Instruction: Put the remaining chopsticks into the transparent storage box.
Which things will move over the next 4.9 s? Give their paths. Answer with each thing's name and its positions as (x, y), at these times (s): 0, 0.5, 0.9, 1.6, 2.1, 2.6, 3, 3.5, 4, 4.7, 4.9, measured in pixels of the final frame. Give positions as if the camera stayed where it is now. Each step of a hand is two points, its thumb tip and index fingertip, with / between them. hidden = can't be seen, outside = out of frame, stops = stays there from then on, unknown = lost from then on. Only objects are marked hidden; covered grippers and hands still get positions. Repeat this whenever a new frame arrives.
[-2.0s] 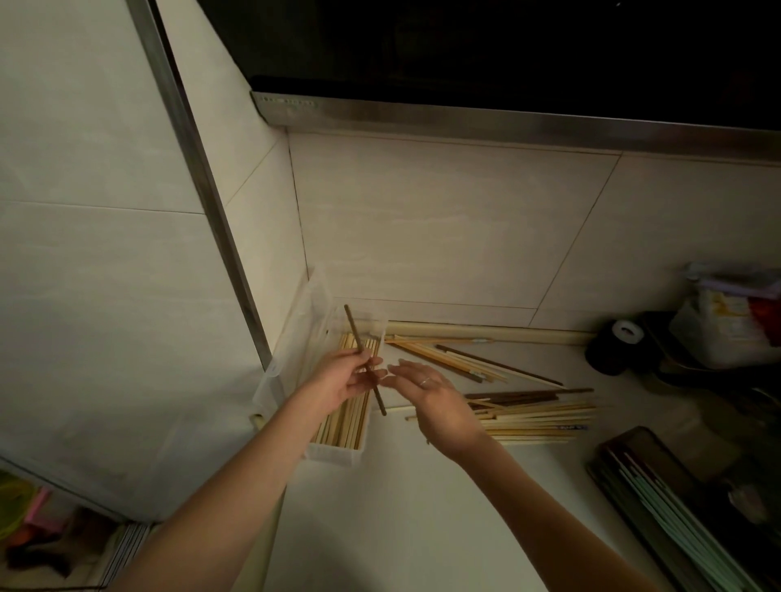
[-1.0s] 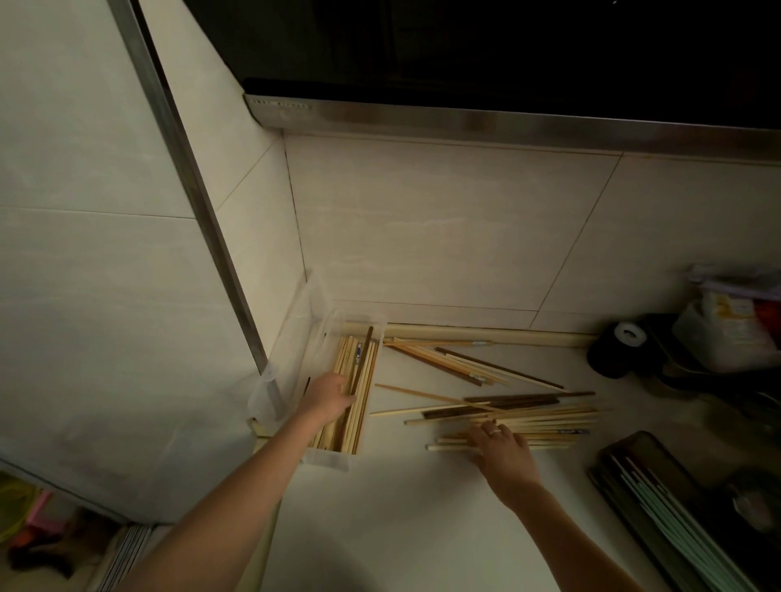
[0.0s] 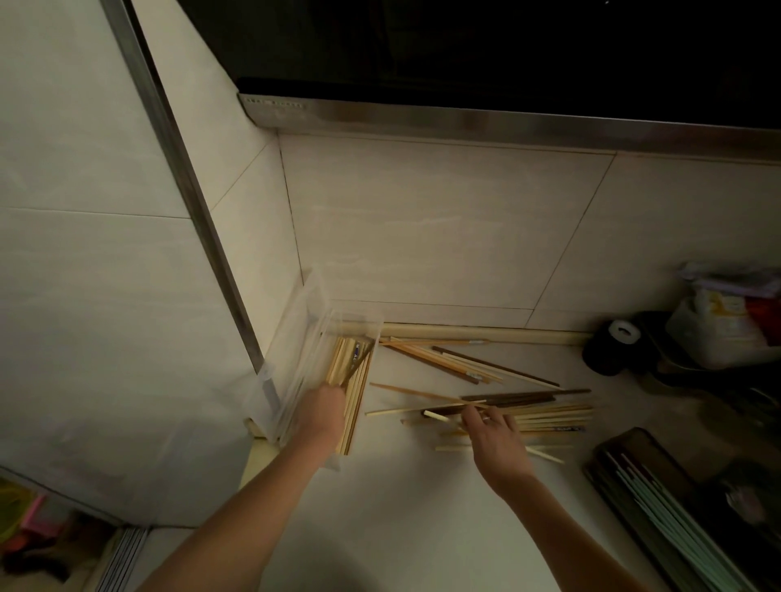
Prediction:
pale bamboo chopstick: (493, 437) (441, 381) (418, 374) (354, 370) hidden hidden hidden hidden hidden hidden hidden
pale bamboo chopstick: (505, 448) (505, 448) (505, 448) (505, 448) (507, 451) (508, 442) (432, 376) (356, 370) hidden hidden hidden
pale bamboo chopstick: hidden hidden hidden hidden hidden hidden (490, 444) (490, 444) (490, 444) (496, 447) (459, 397)
left hand: (334, 397)/(339, 392) (375, 355)/(376, 375) (384, 399)/(394, 392) (332, 399)/(331, 408) (375, 406)/(363, 393) (383, 401)/(372, 403) (366, 369)/(371, 379) (361, 378)/(362, 357) (350, 386)/(348, 369) (370, 394)/(370, 381) (364, 378)/(372, 378)
right hand: (478, 428)/(461, 413) (419, 405)/(408, 394) (401, 400)/(385, 389) (470, 446)/(457, 419) (477, 450)/(456, 417) (462, 444)/(450, 427) (430, 449)/(410, 416) (385, 432)/(339, 406) (473, 445)/(448, 407) (487, 477)/(465, 448) (470, 439)/(448, 407)

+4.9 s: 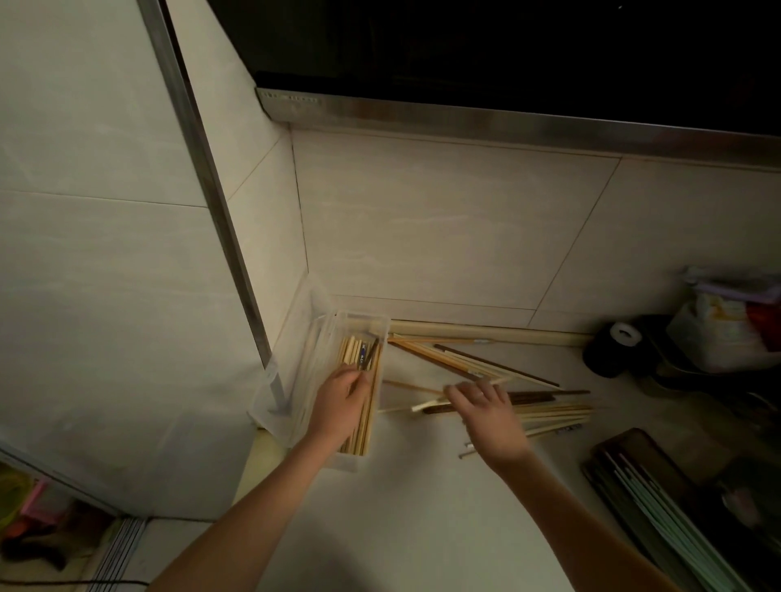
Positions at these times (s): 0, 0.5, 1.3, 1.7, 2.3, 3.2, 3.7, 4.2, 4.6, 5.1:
pale bamboo chopstick: (461, 393) (356, 394) hidden hidden hidden hidden hidden hidden hidden hidden
bamboo chopstick with blue pattern: (522, 438) (522, 438) (522, 438) (510, 439) (406, 374) (352, 390) hidden hidden hidden hidden
pale bamboo chopstick: hidden hidden hidden hidden (526, 436) (527, 443) (472, 393) (398, 379) (344, 374) hidden
left hand: (367, 372)/(375, 373) (368, 373)/(374, 366) (374, 389)/(366, 365) (377, 377)/(373, 343) (410, 382)/(419, 371) (351, 386)/(361, 370) (394, 371)/(407, 367) (398, 378)/(410, 373) (346, 370)/(347, 359) (368, 369)/(379, 351)
right hand: (471, 435)/(449, 403) (372, 412)/(343, 390) (498, 446)/(485, 432) (481, 452)/(464, 433) (402, 430)/(379, 412) (496, 452)/(478, 430) (454, 439)/(432, 413) (391, 428)/(370, 407) (458, 408)/(426, 380) (495, 439)/(482, 409)

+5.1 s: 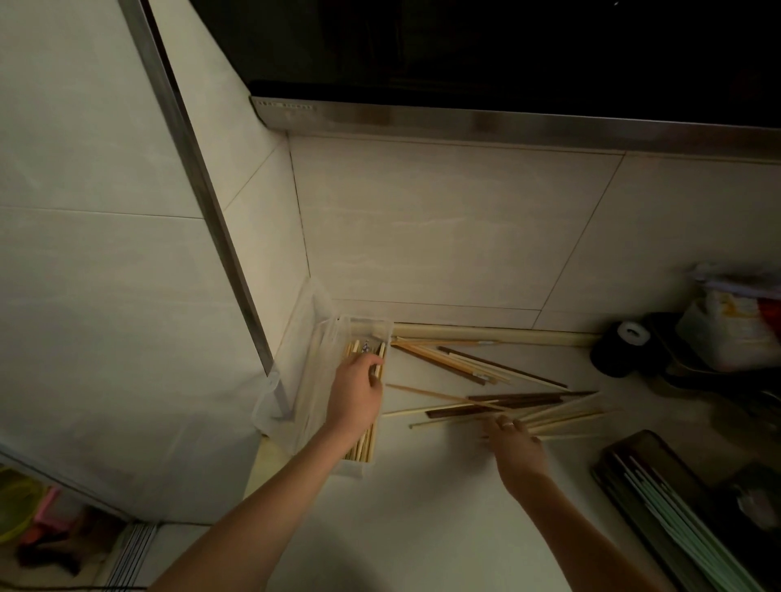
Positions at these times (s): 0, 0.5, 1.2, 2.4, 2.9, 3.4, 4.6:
small bunch of bamboo chopsticks: (541, 425) (542, 436) (456, 369) (361, 394) hidden hidden hidden
pale bamboo chopstick: hidden hidden (542, 448) (540, 451) (436, 362) (365, 334) hidden
pale bamboo chopstick: hidden hidden (536, 463) (536, 463) (536, 463) (536, 463) (483, 389)
left hand: (371, 373)/(381, 356) (413, 383)/(426, 375) (442, 378)/(442, 371) (387, 380)/(393, 349) (421, 384)/(435, 350) (367, 343)/(381, 348) (437, 412)/(447, 380)
right hand: (501, 442)/(487, 412) (491, 438)/(472, 418) (477, 359)/(475, 343) (511, 454)/(494, 421) (446, 397)/(443, 374) (470, 388)/(479, 373) (474, 402)/(463, 388)

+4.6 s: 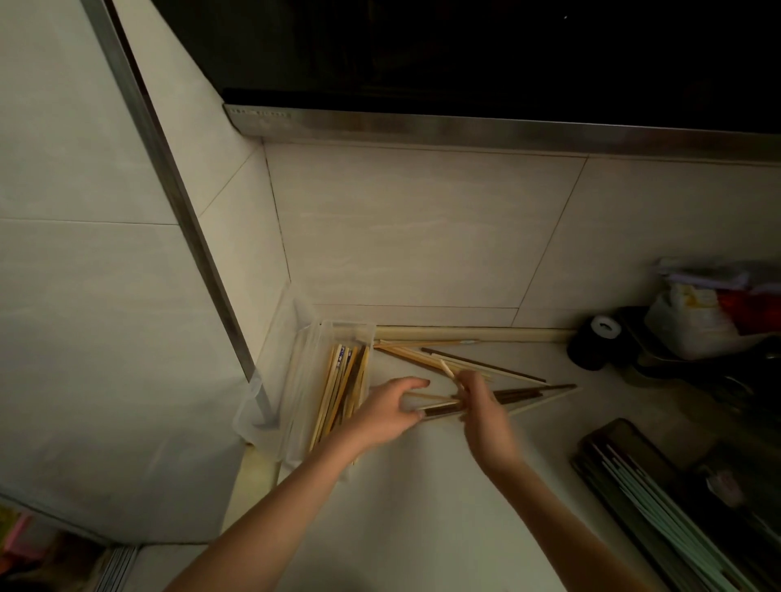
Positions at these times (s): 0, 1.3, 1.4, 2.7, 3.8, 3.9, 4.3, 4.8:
light wooden chopstick: (458, 416) (458, 416) (458, 416) (423, 366) hidden hidden hidden hidden
pale bamboo chopstick: (525, 409) (525, 409) (525, 409) (525, 409) (544, 428) (544, 427) (424, 364) (341, 372)
left hand: (420, 411)/(430, 380) (343, 396)/(347, 367) (345, 395)/(348, 367) (409, 393)/(419, 390) (341, 389)/(348, 369) (346, 386)/(356, 366) (379, 365)/(383, 361) (343, 378)/(336, 364)
right hand: (456, 400)/(445, 386) (483, 429)/(458, 392) (469, 431)/(452, 402) (428, 354)/(432, 353) (518, 451)/(530, 436) (518, 445)/(523, 444) (400, 425)/(400, 397) (411, 414)/(405, 403)

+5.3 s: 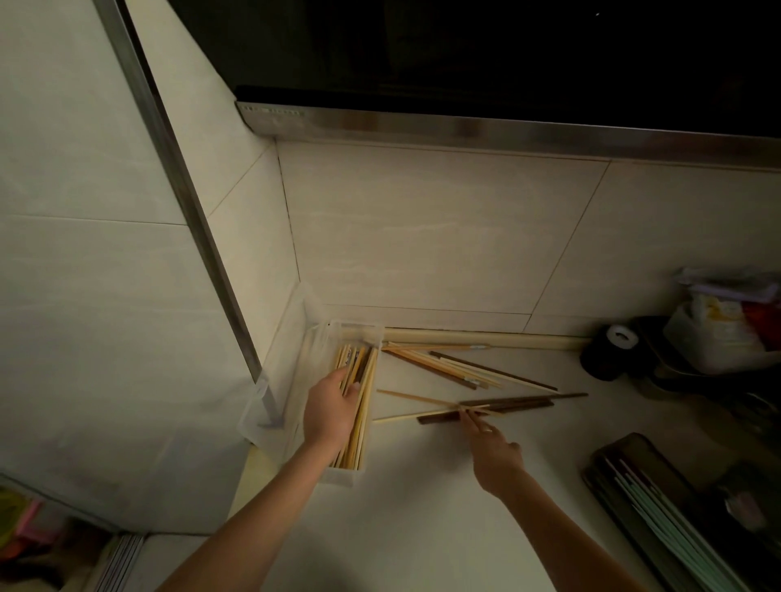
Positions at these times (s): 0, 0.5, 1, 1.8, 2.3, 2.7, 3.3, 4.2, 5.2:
dark brown chopstick: (487, 414) (497, 460) (429, 406) (342, 398) hidden hidden hidden hidden hidden
tan wooden chopstick: (438, 403) (438, 403) (438, 403) (438, 403) (437, 425) (445, 406) (373, 357) hidden hidden
pale bamboo chopstick: (431, 414) (431, 414) (431, 414) (431, 414) (431, 414) (431, 414) (431, 414) (435, 467) (360, 381)
left hand: (353, 379)/(345, 363) (366, 374)/(363, 358) (421, 386)/(432, 388) (370, 393)/(347, 358) (373, 393)/(367, 369) (398, 392)/(399, 365) (369, 370)/(375, 371) (389, 413)/(373, 387) (376, 375)/(382, 373)
right hand: (484, 451)/(465, 401) (473, 470)/(454, 436) (444, 362)/(450, 351) (465, 419)/(459, 396) (470, 433)/(454, 406) (475, 416)/(451, 393) (451, 403)/(441, 367) (463, 467)/(463, 454) (405, 408)/(381, 377)

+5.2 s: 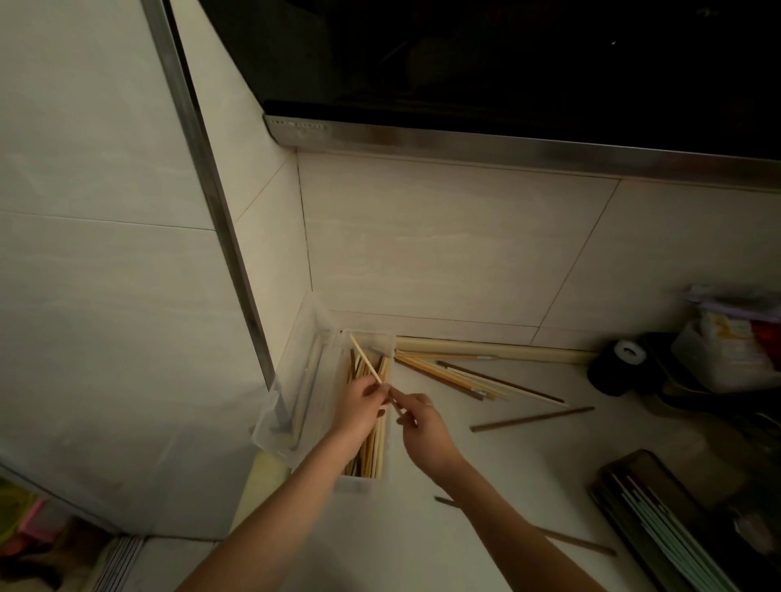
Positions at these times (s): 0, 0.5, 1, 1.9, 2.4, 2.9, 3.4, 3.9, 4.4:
pale bamboo chopstick: (381, 383) (366, 395) hidden hidden hidden hidden hidden hidden hidden
dark brown chopstick: (525, 526) (525, 526) (518, 478) (354, 408) hidden hidden hidden hidden hidden
dark brown chopstick: (532, 419) (532, 419) (532, 419) (532, 419) (536, 450) (441, 385) (360, 375) hidden hidden
left hand: (385, 382)/(391, 380) (369, 386)/(364, 371) (372, 394)/(374, 365) (362, 405)/(362, 365) (369, 400)/(365, 370) (419, 385)/(407, 362) (365, 392)/(360, 356) (372, 399)/(353, 370) (381, 420)/(371, 388)
right hand: (413, 416)/(389, 384) (441, 483)/(447, 469) (468, 432)/(462, 433) (505, 429)/(500, 403) (497, 458)/(478, 429) (456, 337)/(453, 341) (460, 368)/(452, 360) (471, 415)/(469, 385) (462, 418)/(468, 385)

